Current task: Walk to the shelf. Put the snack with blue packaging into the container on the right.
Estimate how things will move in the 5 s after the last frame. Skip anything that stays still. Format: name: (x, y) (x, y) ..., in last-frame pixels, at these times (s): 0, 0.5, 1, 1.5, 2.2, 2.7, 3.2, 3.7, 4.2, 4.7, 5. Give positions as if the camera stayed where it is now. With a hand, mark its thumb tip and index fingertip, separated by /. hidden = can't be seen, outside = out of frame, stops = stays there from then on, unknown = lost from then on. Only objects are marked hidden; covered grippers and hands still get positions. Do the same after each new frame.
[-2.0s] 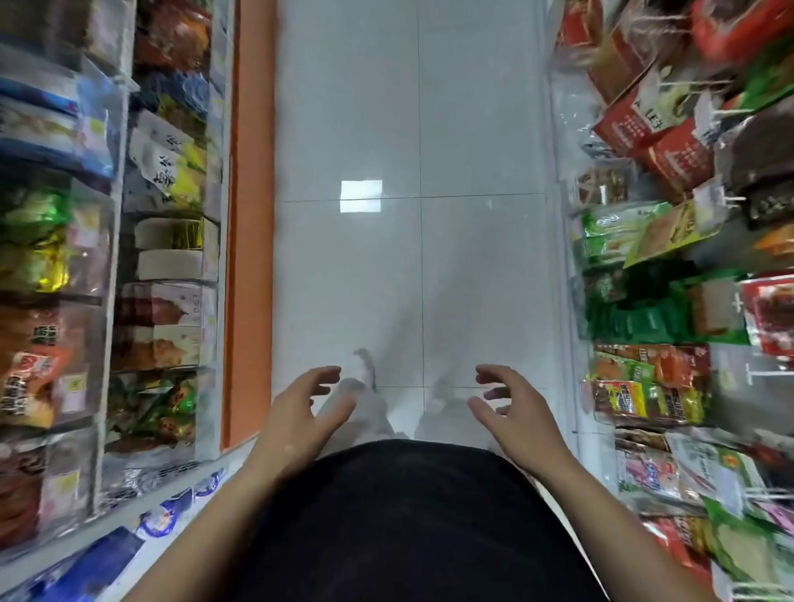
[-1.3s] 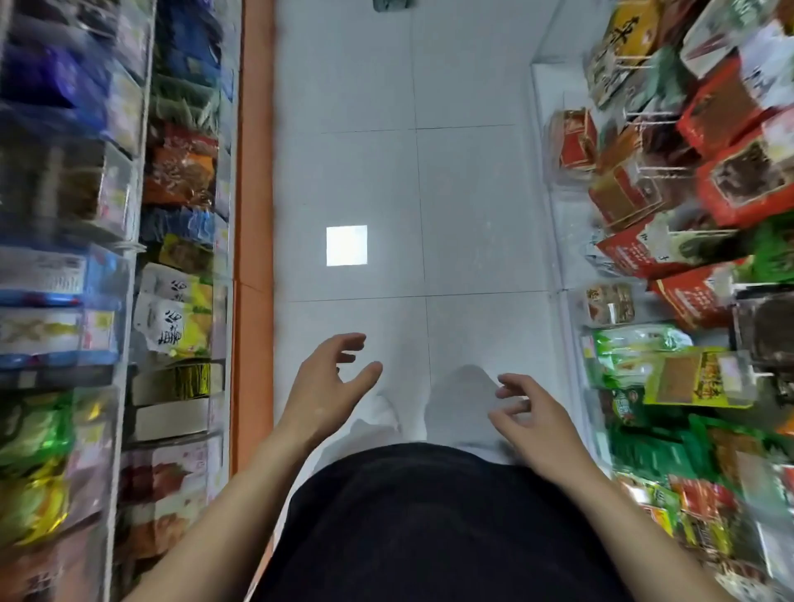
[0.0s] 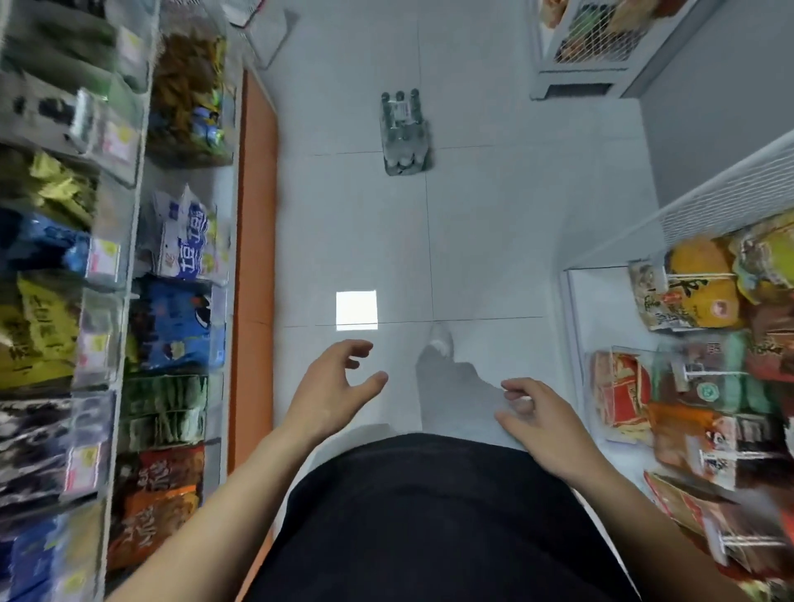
blue and green snack packet: hidden hidden hidden hidden hidden hidden hidden (206, 85) (206, 85) (212, 101) (192, 89)
left hand: (384, 372)/(371, 345) (356, 169)/(343, 163) outside outside outside (199, 87)/(189, 98) (202, 113)/(180, 116) (194, 110)/(181, 113) (206, 113)/(196, 115) (198, 110)/(189, 113) (199, 120)/(188, 129)
right hand: (498, 414)/(500, 387) (443, 130)/(441, 118) (444, 10)/(444, 6) outside outside (192, 63)/(180, 69) (207, 101)/(193, 104) (183, 74)/(175, 71) (215, 93)/(193, 99) (215, 101)/(208, 105) (190, 79)/(186, 80)

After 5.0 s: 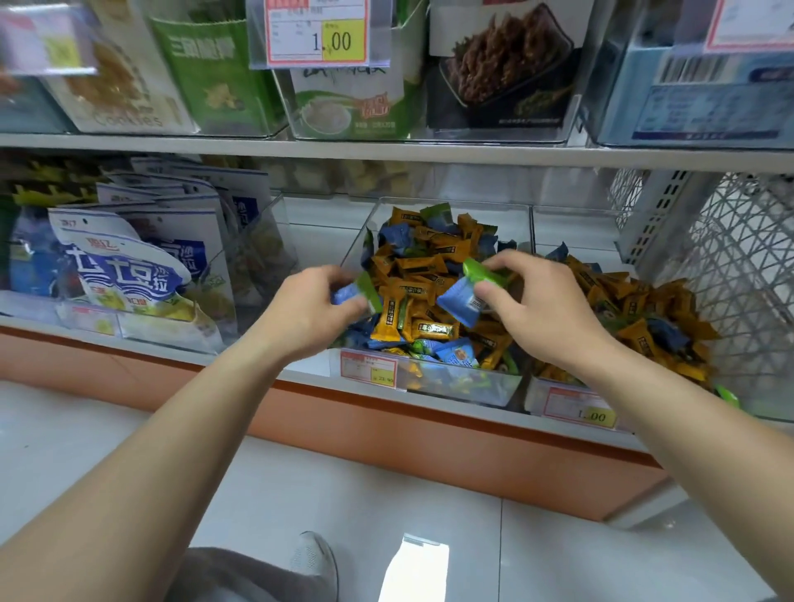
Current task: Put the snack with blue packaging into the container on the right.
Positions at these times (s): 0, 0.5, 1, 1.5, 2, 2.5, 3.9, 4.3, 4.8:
blue and green snack packet: (357, 294) (385, 307) (352, 287) (612, 265) hidden hidden hidden hidden hidden
blue and green snack packet: (469, 293) (459, 300) (457, 288) (661, 282) (676, 335) stops
blue and green snack packet: (454, 353) (454, 353) (454, 353) (454, 353) (454, 353) (456, 344) (597, 308) hidden hidden
blue and green snack packet: hidden hidden hidden hidden hidden hidden hidden (441, 341) (295, 302)
left hand: (366, 297)/(354, 276) (386, 301)/(379, 288) (375, 303)/(355, 288) (635, 283)/(611, 242) (454, 335)/(453, 328) (436, 344)/(427, 336) (442, 391)/(443, 358) (432, 337)/(436, 322) (310, 298)/(306, 284)
right hand: (477, 281)/(475, 273) (460, 287)/(459, 271) (466, 274)/(467, 262) (656, 289)/(663, 268) (524, 293)/(510, 274) (458, 329)/(451, 324) (563, 306)/(556, 284) (448, 311)/(433, 289) (388, 300)/(374, 267)

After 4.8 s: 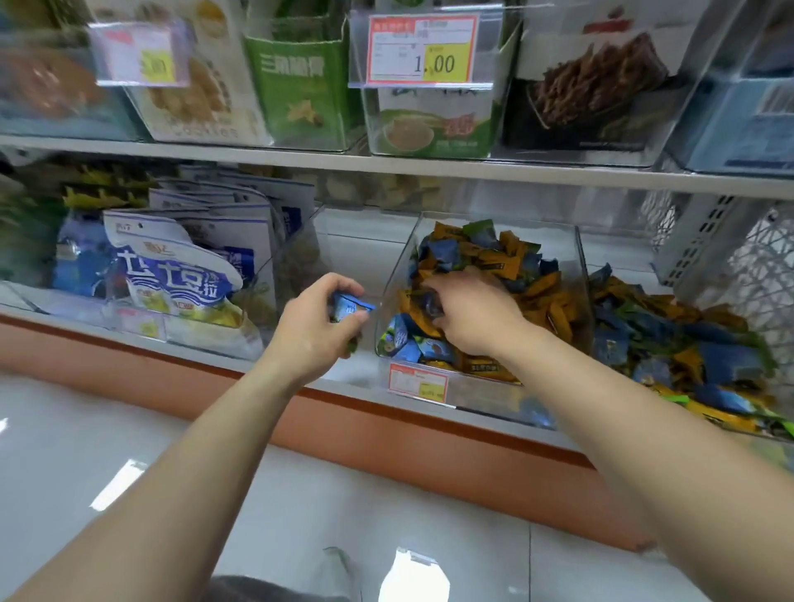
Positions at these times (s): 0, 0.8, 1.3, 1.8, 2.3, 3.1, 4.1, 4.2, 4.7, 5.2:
blue and green snack packet: (350, 313) (342, 305) (348, 312) (357, 317) (359, 357) (418, 330) hidden hidden hidden hidden
bunch of blue snack packets: (399, 335) (392, 331) (440, 298) (445, 327) (455, 336) (513, 285) hidden hidden hidden hidden
blue and green snack packet: hidden hidden (405, 350) (405, 350) (405, 350) (405, 350) (405, 350) (405, 350) (405, 350) (397, 299)
left hand: (364, 309)/(362, 296) (351, 291)/(346, 284) (352, 301)/(349, 291) (363, 305)/(367, 290) (374, 306)/(363, 325) (433, 277)/(425, 295) (416, 327)/(415, 317) (389, 334)/(382, 320) (393, 361)/(379, 335) (410, 316)/(400, 282)
right hand: (436, 314)/(422, 281) (397, 326)/(389, 305) (446, 300)/(442, 276) (442, 329)/(414, 322) (433, 309)/(431, 314) (486, 278)/(504, 262) (535, 308)/(526, 304) (462, 317)/(448, 310) (403, 356)/(390, 343) (406, 291)/(400, 292)

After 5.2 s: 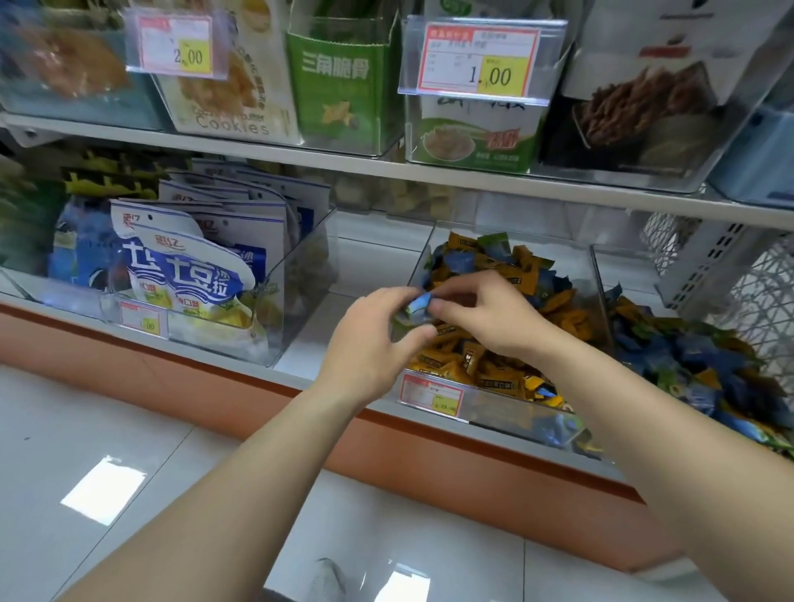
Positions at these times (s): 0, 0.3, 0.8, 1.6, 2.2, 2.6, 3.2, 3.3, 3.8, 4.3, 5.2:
blue and green snack packet: (416, 309) (389, 290) (393, 292) (485, 286) hidden hidden hidden hidden hidden hidden hidden
bunch of blue snack packets: (459, 262) (450, 261) (439, 252) (536, 286) (723, 311) (646, 301) hidden hidden hidden hidden hidden
blue and green snack packet: hidden hidden hidden hidden hidden hidden hidden hidden (635, 279) (606, 306) (637, 273)
blue and green snack packet: hidden hidden hidden hidden (520, 246) (520, 246) (520, 246) (520, 246) (520, 246) (520, 246) (560, 270)
left hand: (430, 327)/(420, 292) (396, 290)/(392, 287) (396, 290)/(394, 285) (492, 279)/(480, 278) (550, 312)/(551, 306) (527, 298)/(519, 289) (477, 294)/(472, 279) (479, 279)/(473, 275) (551, 276)/(540, 255) (524, 308)/(496, 298) (555, 278)/(556, 260)
right hand: (426, 302)/(419, 302) (440, 273)/(449, 238) (431, 253)/(432, 245) (512, 284)/(512, 267) (682, 305)/(700, 285) (629, 298)/(630, 278) (647, 298)/(629, 289) (645, 313)/(632, 303) (639, 274)/(632, 279) (591, 301)/(577, 294) (632, 265)/(628, 270)

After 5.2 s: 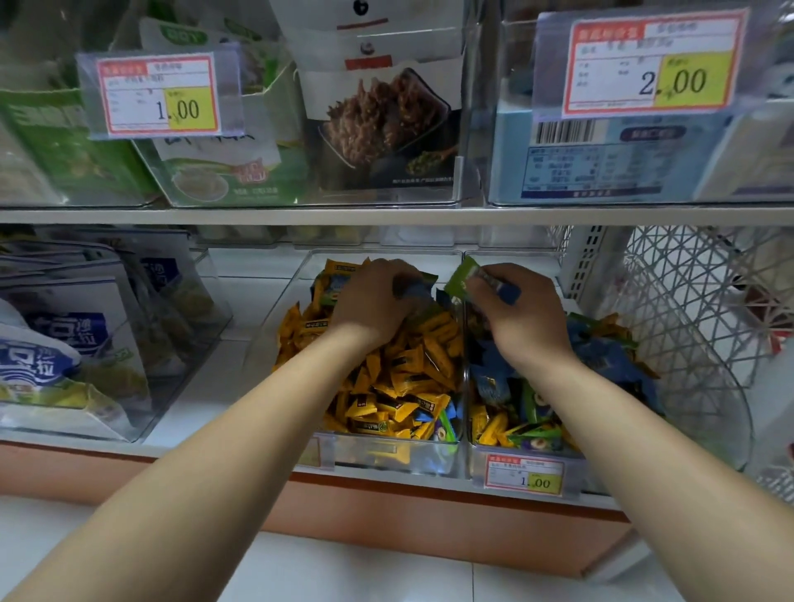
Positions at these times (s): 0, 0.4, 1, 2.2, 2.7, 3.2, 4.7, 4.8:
blue and green snack packet: (478, 282) (486, 287) (495, 312) hidden hidden hidden hidden hidden
blue and green snack packet: (416, 287) (440, 287) (440, 287) (440, 287) (440, 287) (447, 292) (447, 271) (446, 269)
blue and green snack packet: hidden hidden (372, 289) (501, 296) (509, 319) hidden hidden hidden
left hand: (418, 294)/(419, 275) (378, 279)/(376, 273) (383, 305)/(364, 282) (424, 329)/(428, 314) (456, 295)/(440, 271) (435, 280)/(435, 280) (429, 260)/(432, 257) (418, 255)/(424, 252)
right hand: (471, 274)/(468, 280) (479, 274)/(480, 265) (477, 305)/(471, 308) (475, 309)/(483, 271) (495, 320)/(493, 304) (497, 316)/(492, 311) (501, 335)/(511, 295) (494, 309)/(502, 268)

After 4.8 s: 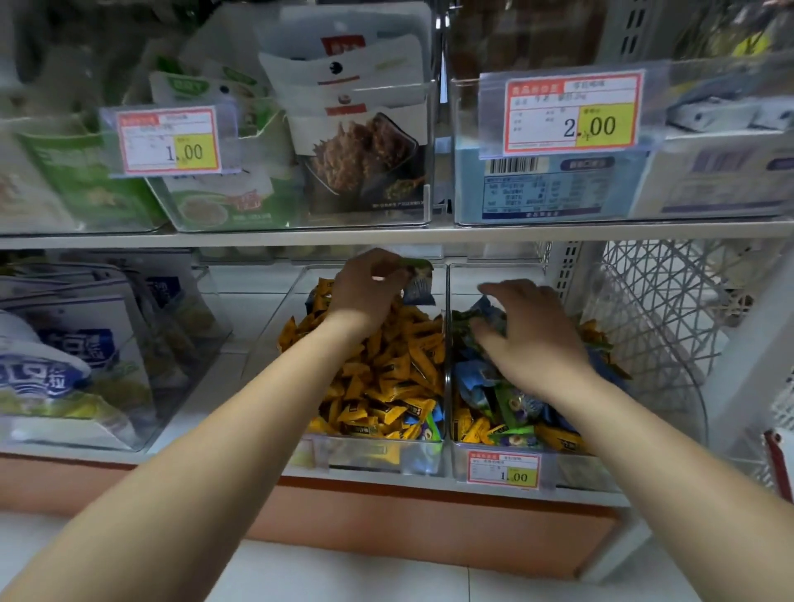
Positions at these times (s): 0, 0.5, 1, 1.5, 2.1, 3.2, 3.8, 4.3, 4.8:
blue and green snack packet: (431, 423) (431, 423) (431, 423) (431, 423) (416, 426) (384, 378) (423, 341) hidden hidden
left hand: (403, 269)/(407, 266) (429, 414)/(433, 401) (381, 417)/(385, 420) (392, 407)/(407, 401) (431, 457)/(418, 397) (394, 370)/(384, 366) (403, 319)/(399, 321) (406, 487)/(414, 434) (400, 476)/(391, 441)
right hand: (473, 317)/(480, 279) (504, 347)/(498, 331) (433, 390)/(423, 361) (425, 395)/(415, 363) (425, 395)/(417, 368) (414, 378)/(413, 328) (419, 351)/(417, 322) (427, 370)/(418, 345) (412, 409)/(418, 411)

